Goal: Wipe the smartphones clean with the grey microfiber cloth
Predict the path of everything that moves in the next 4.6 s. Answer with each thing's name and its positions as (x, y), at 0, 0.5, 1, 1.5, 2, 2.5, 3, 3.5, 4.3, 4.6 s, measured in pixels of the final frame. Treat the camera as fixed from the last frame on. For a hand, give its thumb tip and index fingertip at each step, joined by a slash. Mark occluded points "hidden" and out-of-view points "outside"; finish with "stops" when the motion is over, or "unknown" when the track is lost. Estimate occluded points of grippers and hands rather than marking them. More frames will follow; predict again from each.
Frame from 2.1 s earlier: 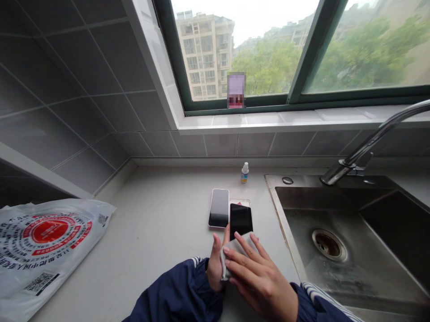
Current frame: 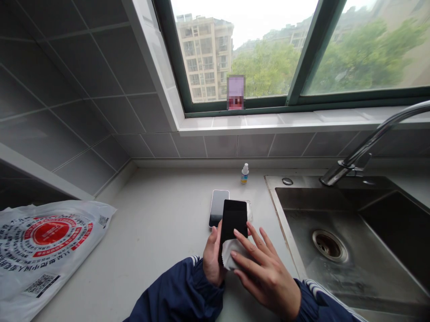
black smartphone with square corners: (234, 232) (237, 236) (247, 250) (254, 257) (245, 246) (238, 237) (241, 249) (238, 241) (236, 231) (241, 218)
grey microfiber cloth: (234, 253) (237, 246) (255, 230) (262, 230) (243, 243) (245, 245) (263, 242) (266, 224) (267, 283) (268, 269)
left hand: (215, 224)/(231, 213) (216, 226)/(233, 217) (228, 238)/(245, 222) (246, 259)/(257, 234) unknown
right hand: (243, 267)/(232, 256) (244, 263)/(235, 241) (256, 239)/(252, 218) (260, 236)/(258, 214) (247, 253)/(237, 236) (249, 255)/(238, 240) (264, 233)/(259, 218) (272, 223)/(268, 220) (248, 244)/(243, 256) (254, 229)/(250, 237)

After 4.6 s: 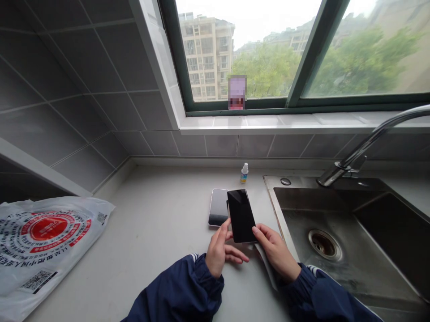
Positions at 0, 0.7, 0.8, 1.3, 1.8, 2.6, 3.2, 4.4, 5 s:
white-edged smartphone with rounded corners: (218, 207) (218, 207) (218, 207) (218, 207) (220, 208) (217, 211) (234, 239) (232, 246) (234, 251)
grey microfiber cloth: (266, 265) (268, 257) (268, 245) (269, 239) (267, 233) (264, 235) (265, 232) (258, 235) (255, 234)
left hand: (225, 222)/(232, 217) (234, 231)/(236, 223) (232, 229)/(236, 227) (213, 216)/(212, 212) (212, 204)/(205, 197) (217, 211)/(213, 207) (230, 231)/(243, 231) (234, 234)/(249, 242) (234, 232)/(254, 252)
right hand: (253, 227)/(249, 235) (253, 224)/(251, 220) (257, 222)/(255, 219) (264, 218)/(261, 215) (266, 218)/(266, 208) (262, 220)/(262, 210) (266, 222)/(266, 206) (261, 227)/(256, 215) (260, 229)/(258, 215)

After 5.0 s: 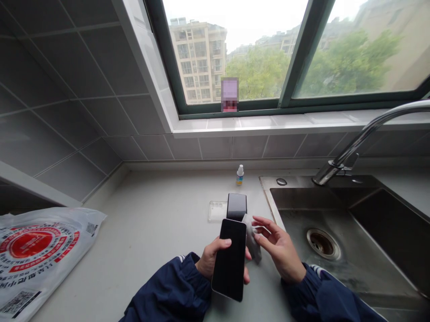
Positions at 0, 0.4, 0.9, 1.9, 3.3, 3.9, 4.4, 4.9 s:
white-edged smartphone with rounded corners: (230, 258) (229, 257) (228, 261) (229, 259) (233, 263) (235, 265) stops
grey microfiber cloth: (252, 239) (256, 241) (260, 255) (260, 243) (245, 249) stops
left hand: (230, 238)/(251, 258) (230, 239)/(250, 255) (227, 240)/(248, 261) (224, 229)/(249, 259) (224, 230)/(251, 245) (228, 232)/(245, 230) stops
right hand: (256, 233)/(254, 218) (259, 230)/(257, 218) (252, 241)/(241, 235) (262, 228)/(258, 214) (245, 242)/(249, 252) (245, 245)/(242, 249) (246, 246)/(242, 252) (247, 247)/(244, 248)

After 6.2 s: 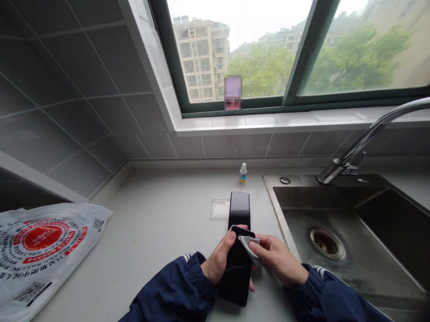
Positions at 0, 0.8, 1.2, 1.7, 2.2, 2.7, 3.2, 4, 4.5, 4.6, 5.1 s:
white-edged smartphone with rounded corners: (237, 265) (237, 262) (238, 260) (248, 244) (247, 242) (249, 248) (251, 255) (253, 255) (254, 260) stops
grey microfiber cloth: (250, 248) (251, 244) (253, 240) (253, 238) (253, 242) (266, 231) (264, 231) (264, 232) stops
left hand: (230, 231)/(247, 229) (232, 230)/(247, 229) (231, 230)/(250, 232) (230, 230)/(256, 253) (228, 229)/(254, 240) (232, 234)/(252, 234) (236, 235)/(260, 278) (238, 238)/(261, 259) (244, 244)/(259, 253) (244, 245)/(260, 254) (245, 247)/(260, 250)
right hand: (250, 243)/(243, 248) (251, 240)/(243, 235) (255, 236)/(248, 235) (254, 234)/(250, 224) (251, 240)/(245, 235) (264, 226)/(257, 225) (261, 232)/(258, 227) (258, 234)/(258, 230) (259, 230)/(263, 238) stops

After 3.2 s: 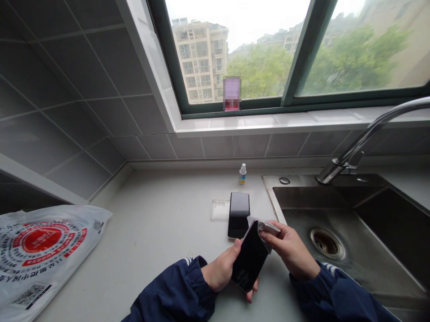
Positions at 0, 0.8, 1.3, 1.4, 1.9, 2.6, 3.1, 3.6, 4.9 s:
grey microfiber cloth: (264, 231) (264, 232) (265, 233) (265, 234) (265, 235) (262, 231) (267, 233) (267, 234) (265, 243)
left hand: (236, 236)/(260, 279) (238, 238)/(262, 260) (244, 245)/(259, 254) (244, 245)/(260, 254) (245, 247)/(260, 250) (234, 234)/(259, 284) (245, 248)/(259, 247) (244, 249)/(258, 243) (225, 233)/(264, 281)
right hand: (261, 232)/(258, 227) (258, 234)/(257, 230) (259, 231)/(263, 238) (259, 230)/(263, 238) (259, 230)/(263, 239) (262, 230)/(260, 221) (260, 228)/(264, 239) (258, 233)/(264, 240) (254, 239)/(249, 233)

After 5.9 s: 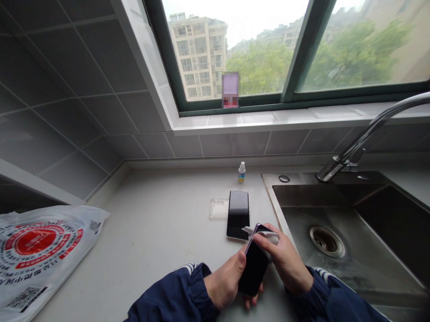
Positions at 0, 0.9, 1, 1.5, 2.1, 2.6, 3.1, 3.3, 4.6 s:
white-edged smartphone with rounded corners: (255, 260) (235, 235) (233, 233) (229, 229) (224, 227) (234, 232) (248, 250) (246, 249) (221, 224)
grey microfiber cloth: (263, 237) (262, 228) (266, 223) (241, 233) (227, 247) (233, 242) (252, 228) (249, 228) (233, 245)
left hand: (242, 252)/(260, 245) (217, 226)/(252, 256) (216, 225)/(251, 253) (220, 228)/(241, 224) (209, 222)/(236, 222) (217, 228)/(245, 230) (238, 244)/(251, 229) (235, 241)/(249, 227) (207, 218)/(237, 223)
right hand: (255, 235)/(254, 234) (270, 222)/(258, 222) (274, 222)/(263, 218) (239, 267)/(233, 236) (229, 293)/(218, 256) (229, 288)/(222, 248) (240, 262)/(245, 229) (238, 265)/(241, 231) (236, 275)/(224, 252)

